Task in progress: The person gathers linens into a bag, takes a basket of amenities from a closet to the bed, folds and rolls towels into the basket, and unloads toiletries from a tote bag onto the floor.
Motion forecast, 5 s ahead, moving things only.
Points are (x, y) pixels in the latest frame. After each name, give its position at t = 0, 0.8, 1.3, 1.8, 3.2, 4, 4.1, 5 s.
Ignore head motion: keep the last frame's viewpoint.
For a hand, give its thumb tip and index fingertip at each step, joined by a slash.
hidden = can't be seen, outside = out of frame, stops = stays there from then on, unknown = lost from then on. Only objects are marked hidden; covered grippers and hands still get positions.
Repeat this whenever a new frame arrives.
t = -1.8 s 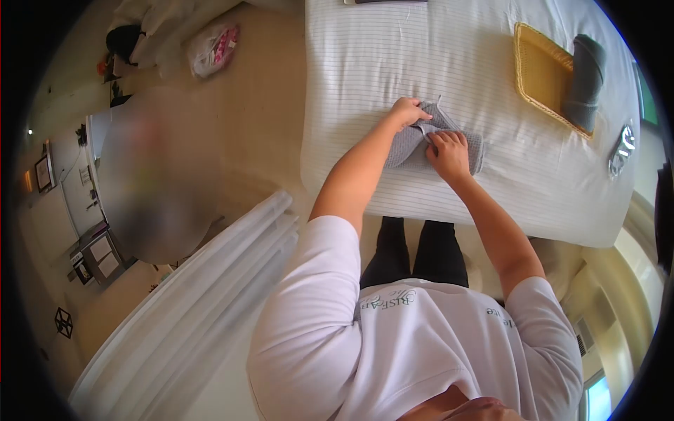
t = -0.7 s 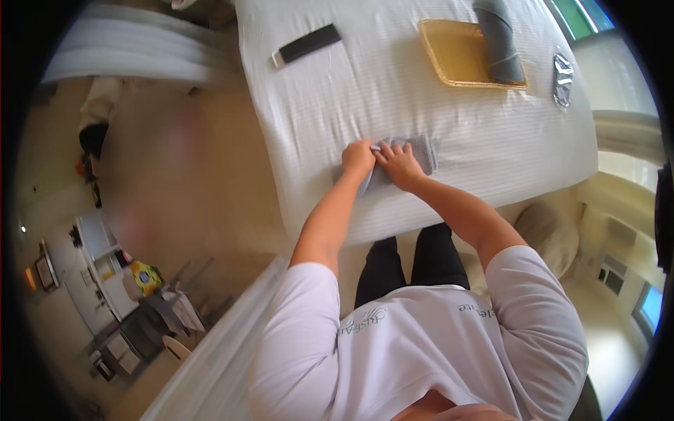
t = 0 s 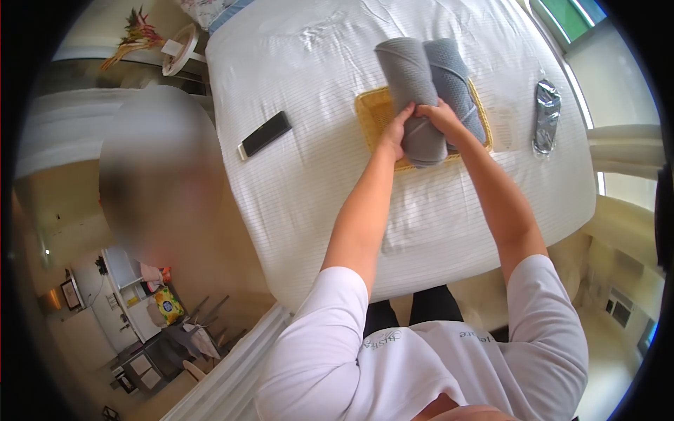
dark gray rolled towel: (456, 89) (450, 92) (458, 92) (454, 92) (460, 108) stops
white paper card: (499, 128) (499, 128) (499, 128) (499, 128) (453, 70) (435, 82) (433, 83) (440, 81)
left hand: (412, 103)/(416, 110) (444, 114)/(406, 90) (445, 106)/(418, 76) (444, 118)/(404, 100) (388, 216)/(361, 200) (362, 239)/(336, 228) (353, 249)/(326, 238) (224, 342)/(211, 339)
right hand: (418, 110)/(423, 103) (463, 118)/(483, 101) (452, 104)/(478, 84) (451, 102)/(473, 80) (440, 39)/(433, 42) (428, 57)/(422, 47) (427, 53)/(425, 37) (330, 302)/(330, 291)

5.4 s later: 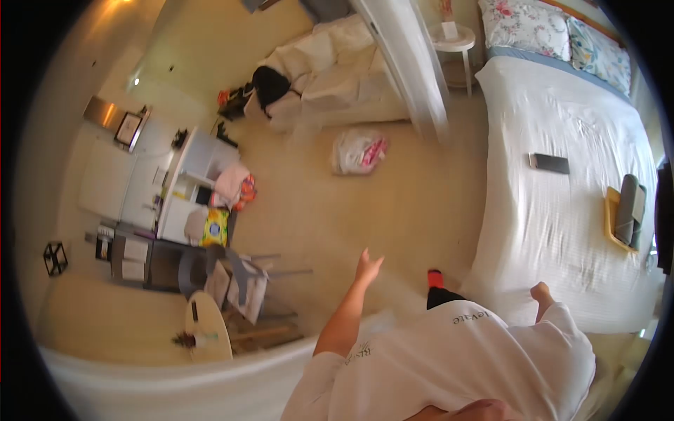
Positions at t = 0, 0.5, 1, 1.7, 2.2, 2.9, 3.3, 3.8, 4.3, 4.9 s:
small purple-tipped toiletry item: hidden hidden hidden hidden (437, 37) (463, 43) (537, 107) (530, 113) hidden hidden
left hand: (383, 256)/(365, 248) (338, 227)/(337, 229) (442, 81)/(438, 79) (435, 79)/(429, 70) (435, 38)/(431, 35) (466, 50)/(465, 51) (492, 102)/(493, 95) (473, 107)/(469, 101) (445, 115)/(444, 115) (453, 108)/(448, 103)
right hand: (532, 286)/(533, 286) (474, 152)/(477, 149) (493, 118)/(497, 115) (508, 118)/(513, 117) (481, 99)/(485, 97) (476, 69)/(481, 72) (561, 125)/(560, 125) (497, 108)/(501, 105) (473, 94)/(479, 93) (501, 98)/(506, 101)

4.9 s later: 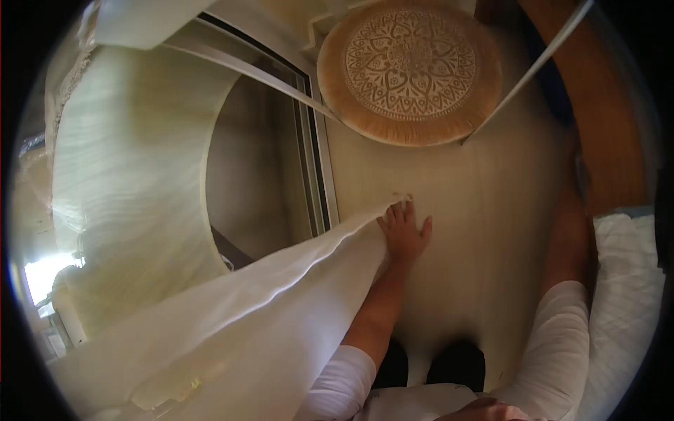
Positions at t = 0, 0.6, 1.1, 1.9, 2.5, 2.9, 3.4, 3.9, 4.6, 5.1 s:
blue tote bag: (548, 79) (543, 95) (512, 257) (472, 308) (473, 317) (433, 376) outside outside outside outside
left hand: (429, 218)/(408, 196) (414, 234)/(393, 212) (445, 333)/(415, 295) (398, 362)/(389, 340) (413, 331)/(406, 313) (377, 341)/(376, 329) outside outside outside outside
right hand: (559, 126)/(568, 132) (562, 131)/(565, 144) (447, 310)/(447, 314) (524, 229)/(541, 210) (490, 349)/(499, 332) outside outside outside outside outside

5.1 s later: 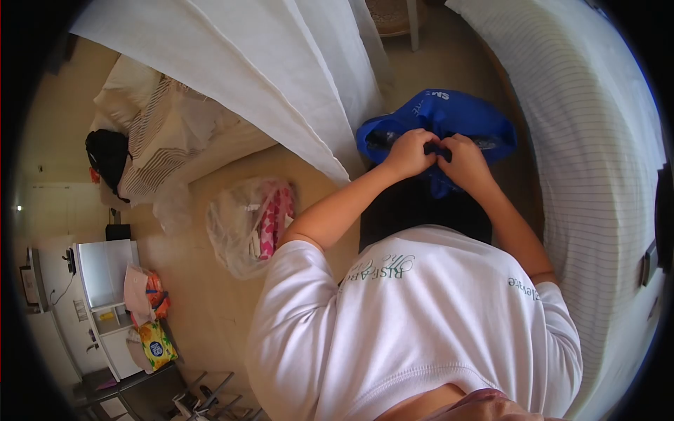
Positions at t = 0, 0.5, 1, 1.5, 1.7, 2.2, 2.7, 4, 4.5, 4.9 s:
blue tote bag: (436, 132) (433, 132) (433, 132) (435, 134) (435, 133) (436, 132) (434, 131) (435, 131) (453, 143) (449, 140)
left hand: (433, 155)/(436, 144) (428, 148)/(429, 139) (427, 156)/(434, 149) (418, 142)/(415, 139) (417, 141)/(418, 138) (426, 156)/(422, 146) (420, 147)/(415, 146) (407, 92)/(397, 96) (397, 138)/(398, 131) (414, 119)/(408, 98)
right hand: (443, 158)/(444, 146) (442, 159)/(444, 152) (447, 160)/(444, 140) (447, 150)/(443, 138) (438, 144)/(433, 129) (438, 146)/(434, 136) (447, 131)/(444, 134) (466, 166)/(461, 150) (485, 250)/(479, 235) unknown

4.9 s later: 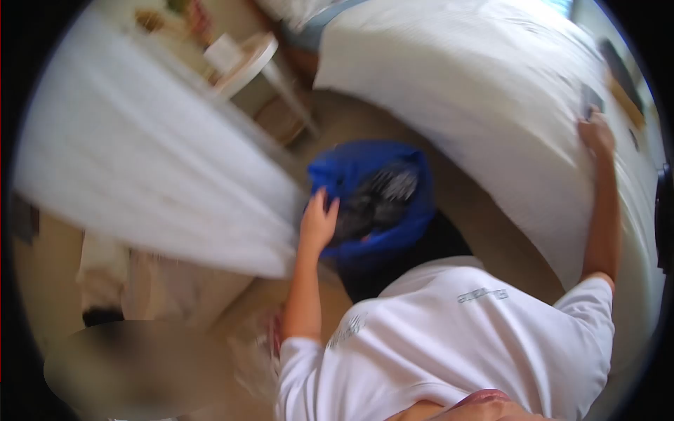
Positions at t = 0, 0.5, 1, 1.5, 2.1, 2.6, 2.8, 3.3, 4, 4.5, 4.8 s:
slim black cardboard box: (592, 105) (387, 249) (361, 269) (323, 257) (320, 242) (306, 229) (304, 228) (311, 197) (520, 70) (521, 89) (521, 89)
blue tote bag: (371, 198) (346, 214) (346, 214) (346, 214) (346, 214) (346, 214) (346, 214) (346, 214) (363, 198) stops
wrapped toothbrush: hidden hidden hidden hidden (386, 151) (395, 167) (389, 185) hidden hidden hidden hidden
left hand: (336, 201)/(324, 187) (373, 273)/(347, 207) (379, 271)/(347, 247) (338, 255)/(301, 240) (333, 243)/(293, 229) (315, 223)/(272, 224) (314, 225)/(274, 223) (334, 212)/(294, 193) (360, 232)/(351, 227) (373, 245)/(364, 238) (375, 236)/(366, 239)
right hand: (580, 114)/(594, 106) (433, 241)/(405, 233) (340, 218)/(339, 216) (341, 220)/(332, 219) (458, 100)/(438, 104) (475, 98)/(459, 118) (477, 122)/(459, 126) (320, 209)/(300, 187) (553, 102)/(559, 90) (405, 173)/(396, 169) (375, 184)/(362, 175)

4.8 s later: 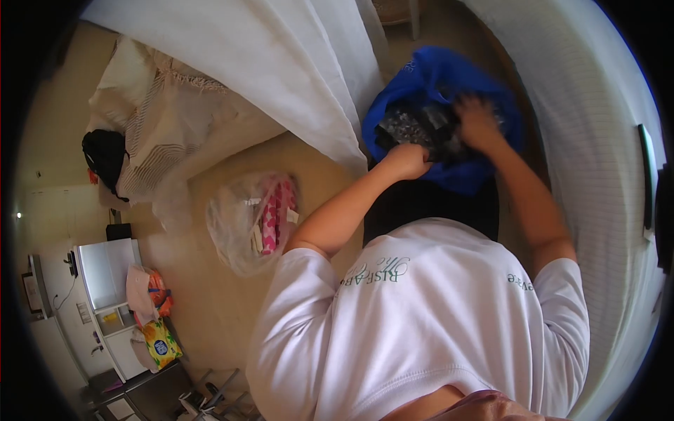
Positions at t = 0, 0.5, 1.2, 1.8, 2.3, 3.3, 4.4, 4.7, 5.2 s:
blue tote bag: (442, 118) (450, 117) (447, 116) (451, 108) (451, 108) (451, 108) (446, 118) (445, 116) (466, 118)
plastic-wrapped slippers: hidden hidden (471, 108) (478, 82) (499, 82) (487, 91) (493, 103) (469, 112) (608, 113)
left hand: (432, 167)/(421, 163) (438, 129)/(434, 125) (441, 109)/(448, 104) (459, 99)/(456, 100) (471, 95)/(464, 81) (466, 116)/(463, 113) (474, 168)/(472, 159) (466, 168)/(463, 160) (475, 147)/(471, 142)
right hand: (465, 119)/(457, 100) (487, 110)/(481, 91) (492, 131)/(494, 126) (508, 88)/(519, 87) (484, 112)/(481, 99) (488, 95)/(495, 78) (477, 85)/(476, 81) (465, 88)/(463, 78) unknown

